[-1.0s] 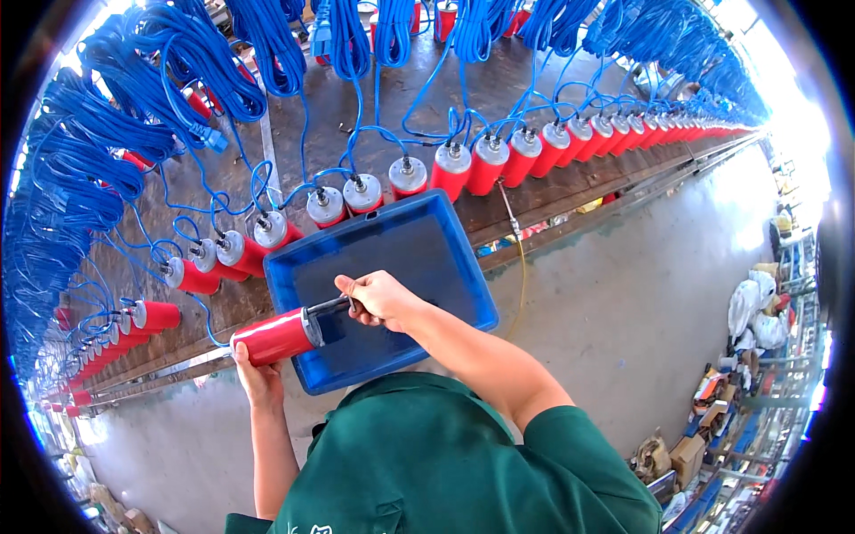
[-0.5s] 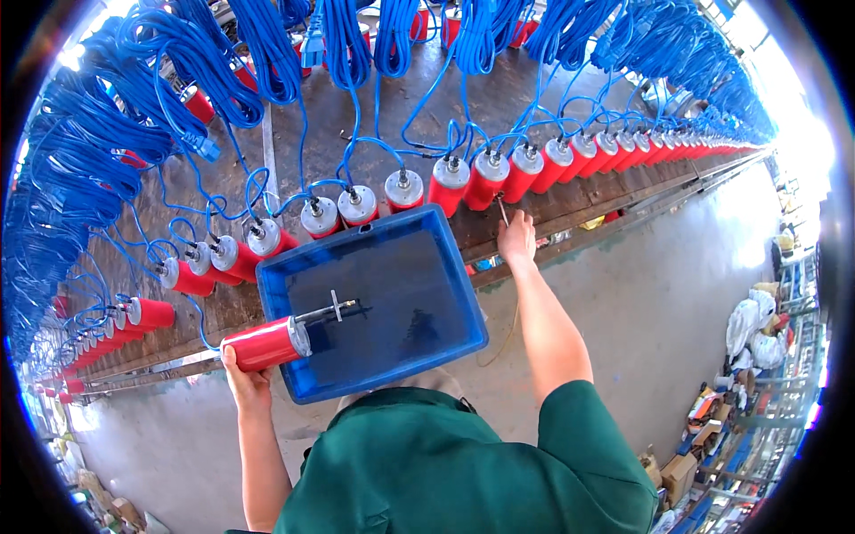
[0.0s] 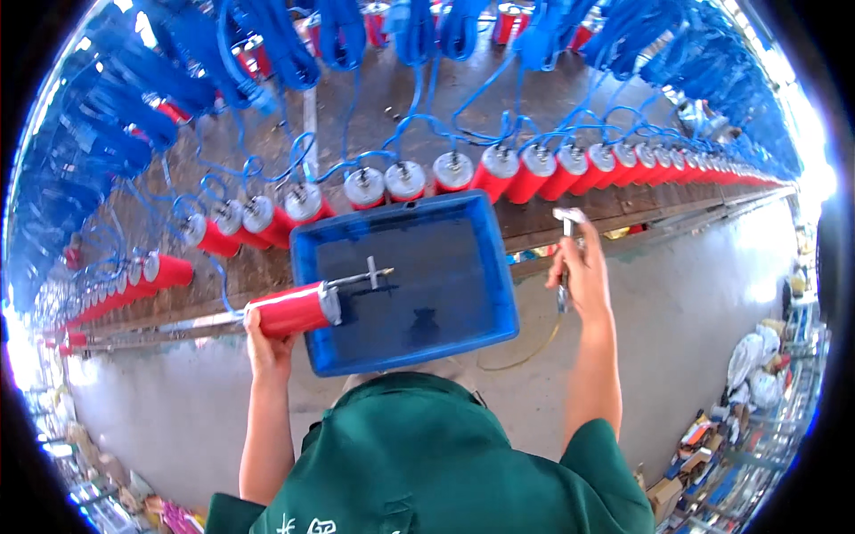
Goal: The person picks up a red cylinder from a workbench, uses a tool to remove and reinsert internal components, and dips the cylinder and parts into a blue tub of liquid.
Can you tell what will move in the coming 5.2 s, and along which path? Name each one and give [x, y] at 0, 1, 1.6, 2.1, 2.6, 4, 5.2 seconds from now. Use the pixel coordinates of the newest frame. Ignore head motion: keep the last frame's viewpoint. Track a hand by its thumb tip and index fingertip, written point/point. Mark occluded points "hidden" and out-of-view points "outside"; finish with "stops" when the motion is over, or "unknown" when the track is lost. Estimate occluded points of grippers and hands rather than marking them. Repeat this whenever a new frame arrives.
red cylinder with metal stem and blue cable: [293, 310] [299, 307] [302, 306] [383, 281] stops
metal air nozzle with yellow hose: [565, 256] [414, 303] [475, 289] [568, 269] [563, 235] [545, 226] [545, 226]
left hand: [249, 306]/[266, 299] [259, 303]/[279, 296] [265, 302]/[279, 296] [356, 265]/[348, 268] [356, 283]/[353, 280] [367, 330]/[368, 323] [361, 328]/[362, 324]
right hand: [566, 241]/[568, 215] [408, 255]/[398, 258] [461, 253]/[459, 238] [566, 279]/[567, 287] [566, 251]/[568, 234] [510, 284]/[513, 266] [511, 284]/[512, 269]

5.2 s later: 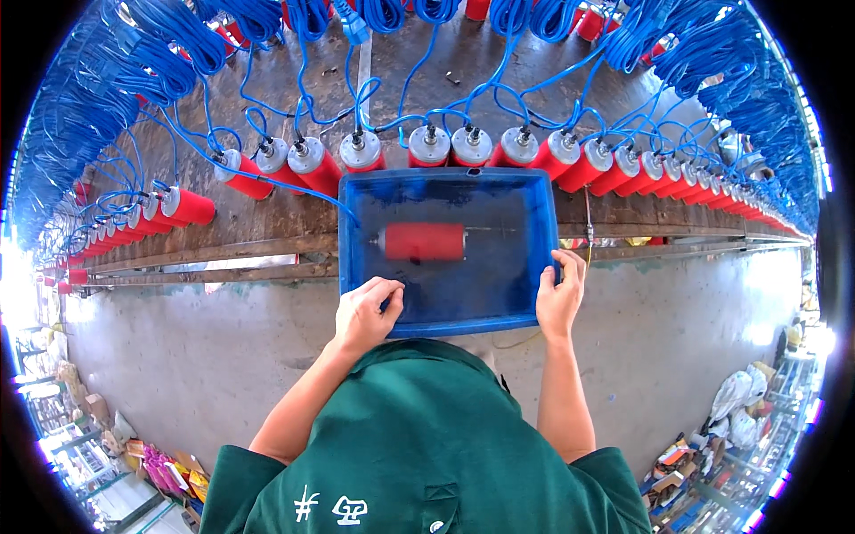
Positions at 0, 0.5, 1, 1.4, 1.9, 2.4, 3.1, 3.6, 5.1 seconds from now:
red cylinder with metal stem and blue cable: [423, 242] [423, 242] [423, 242] [423, 242] [423, 242] [423, 242] [428, 241] [427, 239] [345, 268]
left hand: [399, 291]/[400, 287] [399, 290]/[400, 287] [398, 290]/[400, 285] [399, 289]/[400, 285] [428, 285]/[429, 265] [451, 279]/[452, 251] [436, 262]/[439, 232] [419, 259]/[433, 220] [342, 292]/[374, 237]

